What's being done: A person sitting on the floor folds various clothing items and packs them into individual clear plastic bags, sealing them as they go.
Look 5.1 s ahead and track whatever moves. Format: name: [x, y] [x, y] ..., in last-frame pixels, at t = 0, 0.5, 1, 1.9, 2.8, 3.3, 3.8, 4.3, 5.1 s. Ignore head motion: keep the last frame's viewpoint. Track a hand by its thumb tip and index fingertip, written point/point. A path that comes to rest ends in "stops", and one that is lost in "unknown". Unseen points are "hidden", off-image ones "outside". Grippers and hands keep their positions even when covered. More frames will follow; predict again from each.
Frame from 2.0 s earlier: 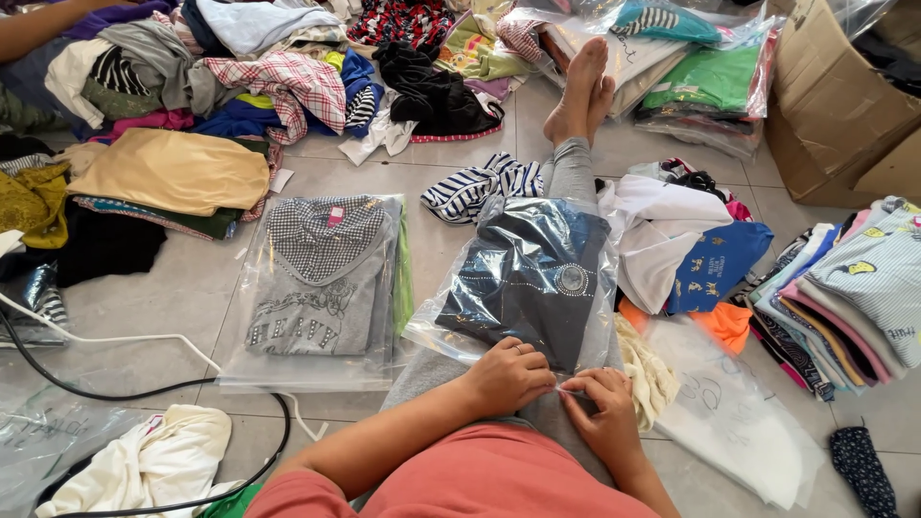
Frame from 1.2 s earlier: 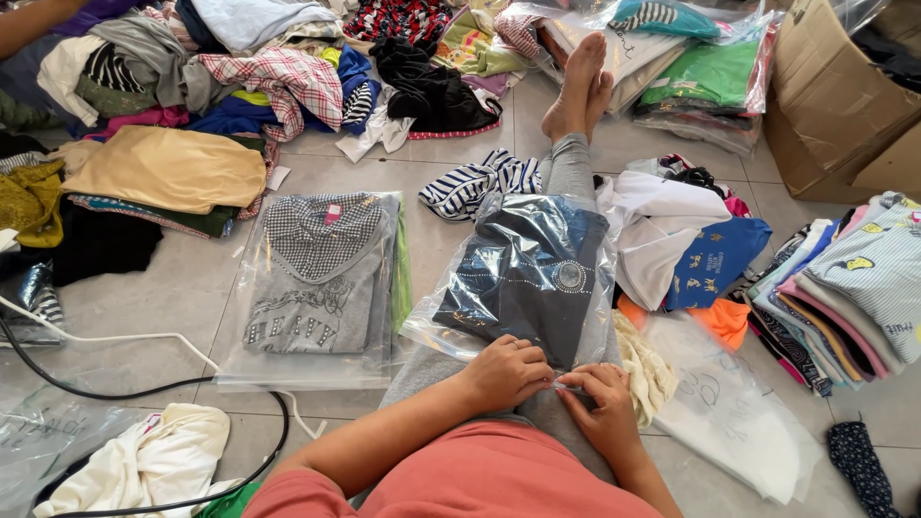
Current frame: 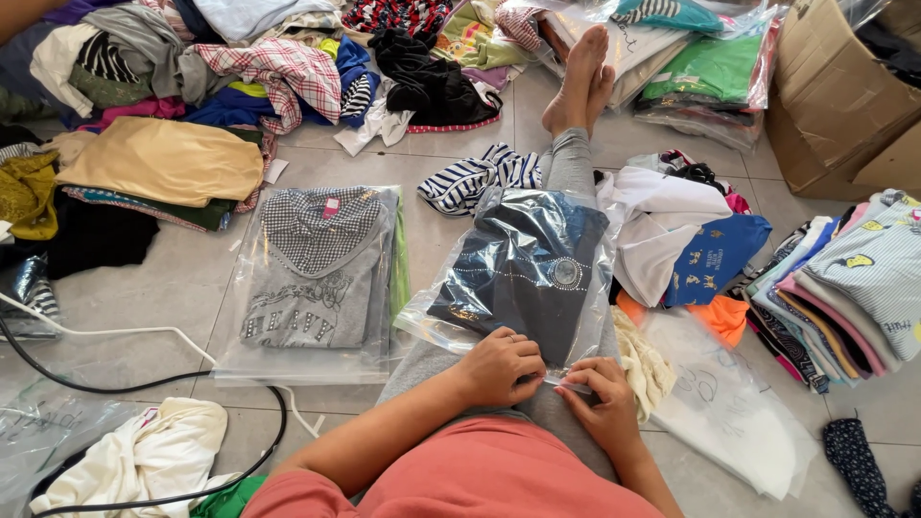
right hand: [559, 392]/[566, 386] [556, 392]/[561, 390] [554, 390]/[557, 384] [573, 382]/[569, 374] [577, 376]/[577, 375] [569, 383]/[568, 374] [564, 391]/[569, 372] [561, 387]/[561, 382] [556, 386]/[558, 381]

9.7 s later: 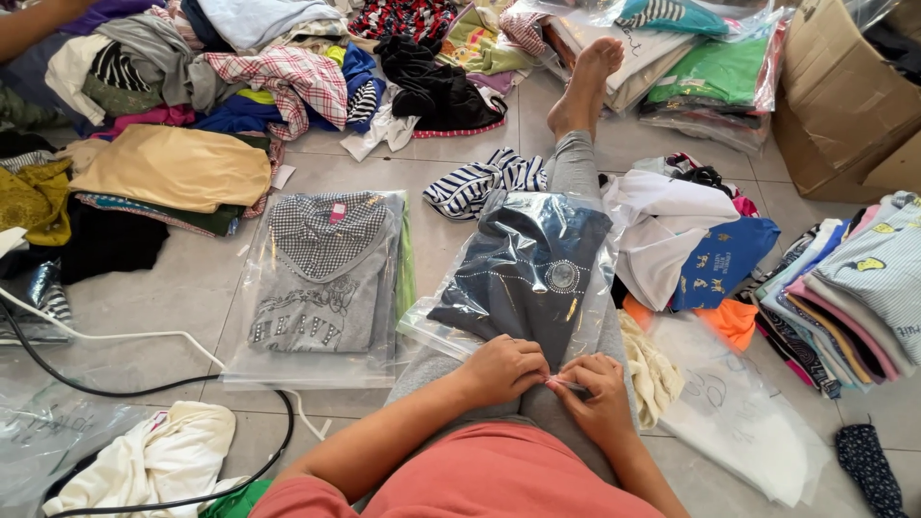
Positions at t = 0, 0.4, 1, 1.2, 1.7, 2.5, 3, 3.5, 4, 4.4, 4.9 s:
right hand: [549, 387]/[554, 386] [548, 381]/[556, 385] [551, 380]/[560, 380] [550, 380]/[551, 375] [552, 380]/[555, 374] [555, 388]/[558, 376] [547, 392]/[555, 383] [551, 387]/[554, 380] [558, 378]/[559, 375] [567, 385]/[567, 375] [570, 382]/[572, 373]

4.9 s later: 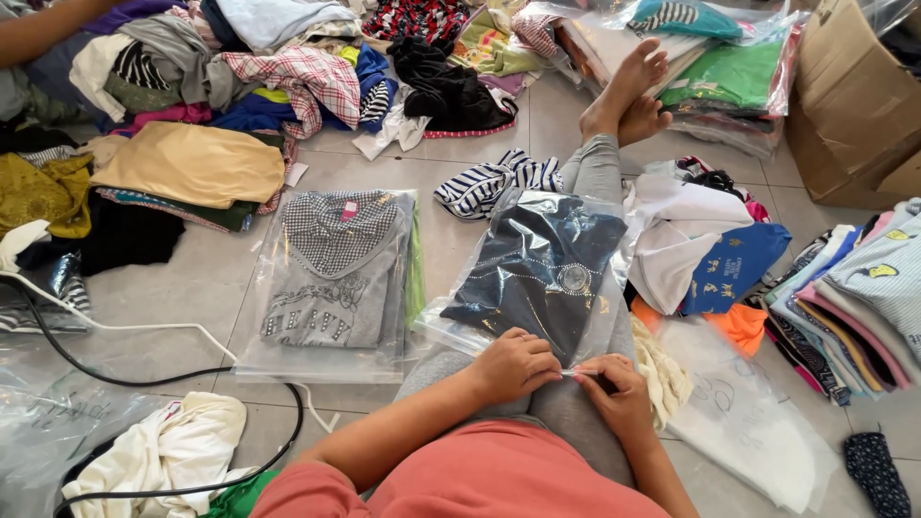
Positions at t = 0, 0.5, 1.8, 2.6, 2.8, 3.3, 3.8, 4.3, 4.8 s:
left hand: [556, 373]/[554, 369] [550, 379]/[544, 374] [549, 381]/[544, 374] [548, 374]/[548, 370] [540, 393]/[552, 369] [544, 378]/[545, 371] [538, 374]/[529, 369] [535, 369]/[527, 367] [519, 368]/[511, 363]
right hand: [576, 382]/[578, 373] [579, 373]/[575, 373] [562, 385]/[566, 380] [564, 384]/[566, 373] [565, 382]/[564, 376] [561, 384]/[561, 376] [554, 392]/[558, 378] [544, 375]/[548, 374] [547, 375]/[553, 374]

